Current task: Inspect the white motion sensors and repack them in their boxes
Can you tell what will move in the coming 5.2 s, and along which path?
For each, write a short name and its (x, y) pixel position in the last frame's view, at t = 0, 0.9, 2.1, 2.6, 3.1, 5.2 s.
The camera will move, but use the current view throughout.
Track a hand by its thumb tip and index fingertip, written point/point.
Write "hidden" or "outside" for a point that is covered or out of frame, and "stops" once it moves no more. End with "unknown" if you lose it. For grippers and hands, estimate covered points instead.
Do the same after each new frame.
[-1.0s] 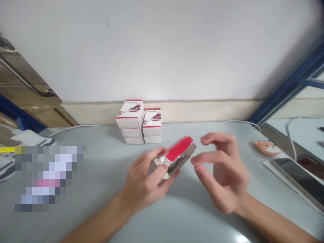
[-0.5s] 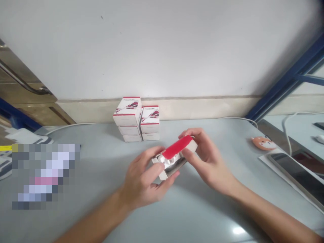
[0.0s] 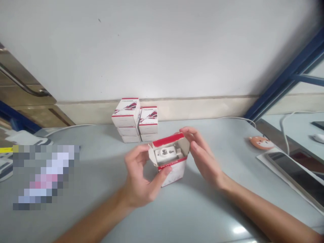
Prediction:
red and white cardboard box: (171, 161) (171, 164) (159, 146) (143, 107) (152, 112) (227, 105)
red and white cardboard box: (126, 112) (126, 112) (126, 112) (126, 112) (126, 112) (210, 105)
stack of red and white boxes: (138, 132) (138, 132) (138, 132) (138, 132) (138, 132) (216, 125)
left hand: (166, 166)/(156, 149) (169, 168)/(177, 153) (139, 138)/(140, 135) (111, 123)/(119, 119) (121, 127)/(128, 118) (213, 127)/(194, 109)
right hand: (189, 142)/(180, 135) (180, 158)/(175, 146) (172, 161)/(170, 140) (139, 128)/(131, 120) (167, 139)/(171, 115) (245, 111)/(230, 108)

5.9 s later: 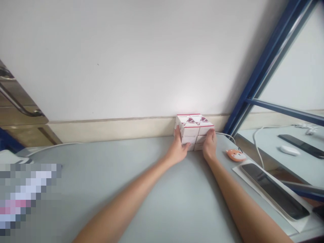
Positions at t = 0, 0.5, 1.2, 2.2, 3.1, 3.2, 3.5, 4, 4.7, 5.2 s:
red and white cardboard box: (204, 124) (204, 124) (196, 126) stops
red and white cardboard box: (187, 125) (188, 125) (150, 135) (131, 165) (132, 162) (132, 162) (130, 166) (136, 168) (136, 166) (136, 162)
stack of red and white boxes: (195, 141) (196, 141) (184, 141) stops
left hand: (193, 143)/(178, 124) (195, 137)/(176, 119) (131, 131)/(149, 134) (145, 178)/(142, 155) (138, 172)/(138, 155) (137, 173)/(138, 158) (134, 180)/(136, 168) (136, 175)/(139, 155) (135, 171)/(141, 156) (138, 168)/(140, 152)
right hand: (213, 129)/(204, 126) (213, 128)/(204, 126) (195, 133)/(199, 125) (148, 162)/(151, 156) (157, 154)/(151, 160) (158, 152)/(153, 162) (158, 154)/(153, 165) (162, 156)/(157, 146) (153, 168)/(146, 167) (153, 159)/(152, 158)

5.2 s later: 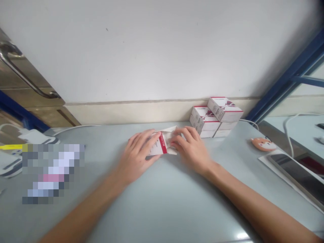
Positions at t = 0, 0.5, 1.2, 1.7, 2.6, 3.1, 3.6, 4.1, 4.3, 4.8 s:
red and white cardboard box: (157, 144) (150, 141) (143, 139) (134, 140) stops
white motion sensor: (169, 140) (171, 130) (175, 132) (171, 143) (174, 158) (173, 157) (158, 155) stops
clear plastic bag: hidden (176, 129) (179, 132) (176, 139) (181, 147) (198, 136) (189, 132) (179, 135) (173, 127) (173, 127)
left hand: (158, 150)/(162, 135) (152, 145)/(154, 130) (148, 142)/(152, 137) (163, 148)/(162, 142) (171, 165)/(177, 152) (172, 160)/(172, 155) (162, 158)/(163, 145) (154, 145)/(167, 146) stops
right hand: (173, 143)/(172, 142) (188, 125)/(188, 130) (185, 125)/(182, 128) (184, 132)/(185, 128) (183, 131)/(188, 140) (218, 121)/(222, 123) (195, 127)/(197, 124) (185, 137)/(184, 125) (188, 135)/(184, 126) (176, 147)/(171, 142)

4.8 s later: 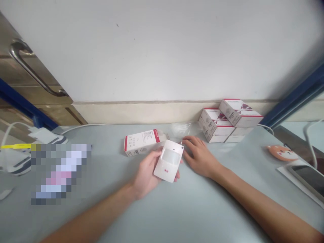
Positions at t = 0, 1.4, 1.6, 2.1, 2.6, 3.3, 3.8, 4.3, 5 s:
white motion sensor: (169, 161) (169, 160) (169, 159) (171, 161) (182, 177) (177, 180) (178, 184) (174, 172) (171, 165)
left hand: (163, 151)/(177, 152) (164, 150)/(178, 150) (163, 149)/(178, 149) (164, 155)/(179, 155) (172, 169)/(190, 169) (170, 166)/(185, 175) (169, 176)/(190, 177) (165, 164)/(183, 162) (163, 159)/(180, 159)
right hand: (184, 151)/(179, 146) (187, 151)/(180, 148) (187, 151)/(180, 151) (184, 143)/(188, 154) (257, 103)/(248, 113) (264, 100)/(258, 106) (263, 104)/(256, 108) (207, 128)/(208, 137) (187, 146)/(188, 157)

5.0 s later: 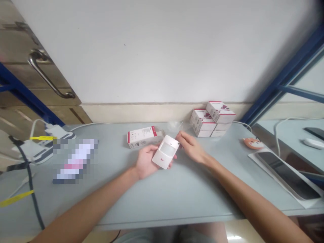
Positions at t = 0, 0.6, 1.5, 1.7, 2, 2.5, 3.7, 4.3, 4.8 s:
white motion sensor: (166, 152) (160, 144) (166, 143) (166, 144) (168, 147) (170, 149) (169, 150) (162, 147) (167, 141)
left hand: (160, 147)/(173, 147) (155, 141)/(163, 134) (162, 147)/(167, 135) (162, 148)/(167, 136) (165, 150)/(169, 138) (165, 149)/(172, 140) (169, 149)/(167, 138) (158, 139)/(166, 141) (165, 141)/(168, 135)
right hand: (178, 137)/(179, 145) (181, 136)/(180, 141) (180, 137)/(182, 137) (176, 143)/(175, 135) (183, 139)/(177, 135) (182, 135)/(181, 135) (178, 141)/(176, 143) (174, 149)/(171, 150) (173, 145)/(168, 141)

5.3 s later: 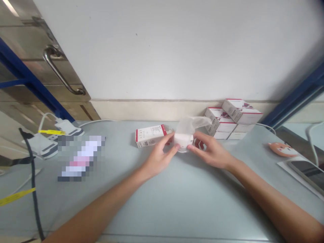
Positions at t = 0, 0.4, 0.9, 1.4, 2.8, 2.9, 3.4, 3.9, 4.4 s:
white motion sensor: (183, 140) (182, 139) (183, 140) (183, 139) (176, 134) stops
clear plastic bag: (187, 130) (185, 130) (185, 132) (184, 134) (177, 135) stops
left hand: (179, 145)/(180, 134) (181, 149)/(179, 134) (180, 151)/(180, 139) (180, 146)/(182, 140) (176, 135)/(171, 131) (173, 133)/(173, 131) (168, 132)/(170, 131) (172, 135)/(170, 128) (173, 136)/(165, 124)
right hand: (188, 147)/(187, 141) (187, 148)/(188, 144) (185, 150)/(186, 145) (185, 150)/(190, 146) (187, 150)/(187, 153) (187, 148)/(188, 151) (189, 141)/(191, 148) (194, 134)/(191, 135) (191, 133)/(187, 138)

